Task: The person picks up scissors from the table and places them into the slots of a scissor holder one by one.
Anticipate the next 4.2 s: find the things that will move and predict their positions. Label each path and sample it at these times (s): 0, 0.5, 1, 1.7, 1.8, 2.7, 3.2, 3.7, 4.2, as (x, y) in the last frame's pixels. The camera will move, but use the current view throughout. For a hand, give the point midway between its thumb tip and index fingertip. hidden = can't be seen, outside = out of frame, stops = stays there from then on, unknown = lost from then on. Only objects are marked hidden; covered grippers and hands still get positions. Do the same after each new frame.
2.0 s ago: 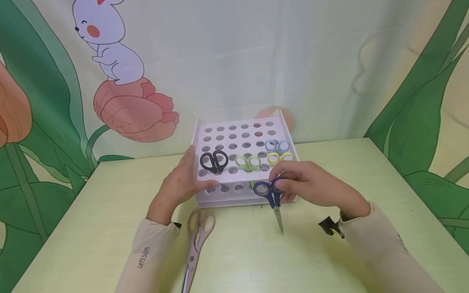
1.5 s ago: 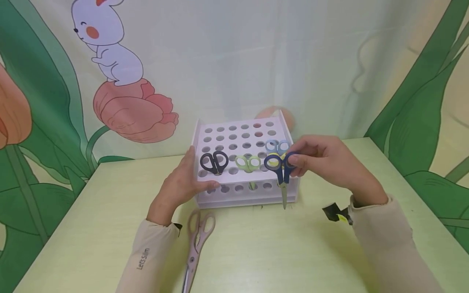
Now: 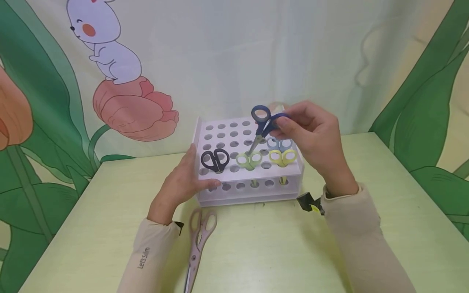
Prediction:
dark blue-handled scissors: (262, 131) (259, 132) (254, 136) (261, 161) (261, 160) (263, 133) (256, 133) (253, 134) (249, 143)
right hand: (276, 124) (270, 130) (262, 143) (274, 173) (275, 173) (268, 136) (259, 127) (257, 126) (253, 135)

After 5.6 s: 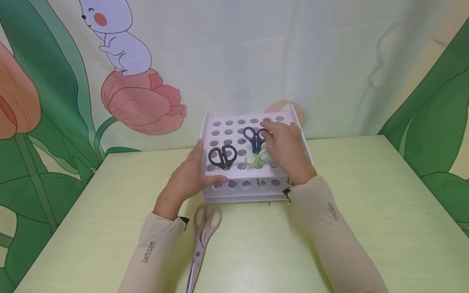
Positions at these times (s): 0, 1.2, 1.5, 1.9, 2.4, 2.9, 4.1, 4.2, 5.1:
large pale pink scissors: (201, 243) (201, 243) (201, 243) (201, 243) (201, 243) (200, 245) (201, 207) (197, 203) (182, 192)
left hand: (216, 157) (216, 157) (214, 159) (207, 165) (203, 198) (199, 212) (185, 204) (182, 200) (170, 173)
right hand: (260, 130) (285, 148) (285, 151) stops

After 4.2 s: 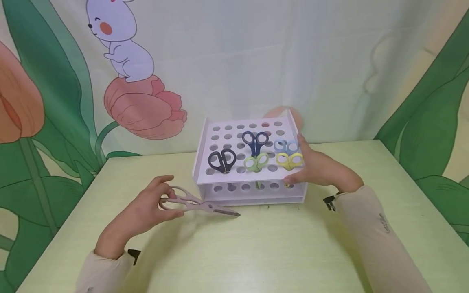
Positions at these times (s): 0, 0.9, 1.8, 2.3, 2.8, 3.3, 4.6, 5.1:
large pale pink scissors: (197, 205) (183, 194) (175, 135) (174, 137) (203, 141) (200, 136) (204, 132) (215, 137)
left hand: (183, 203) (171, 176) (149, 121) (146, 122) (175, 122) (168, 122) (181, 113) (198, 116)

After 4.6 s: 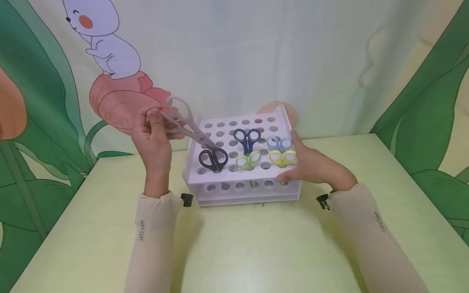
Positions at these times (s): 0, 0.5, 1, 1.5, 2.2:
large pale pink scissors: (191, 131) (203, 136) (210, 135) stops
left hand: (168, 112) (187, 114) (203, 119) (209, 125) (205, 123)

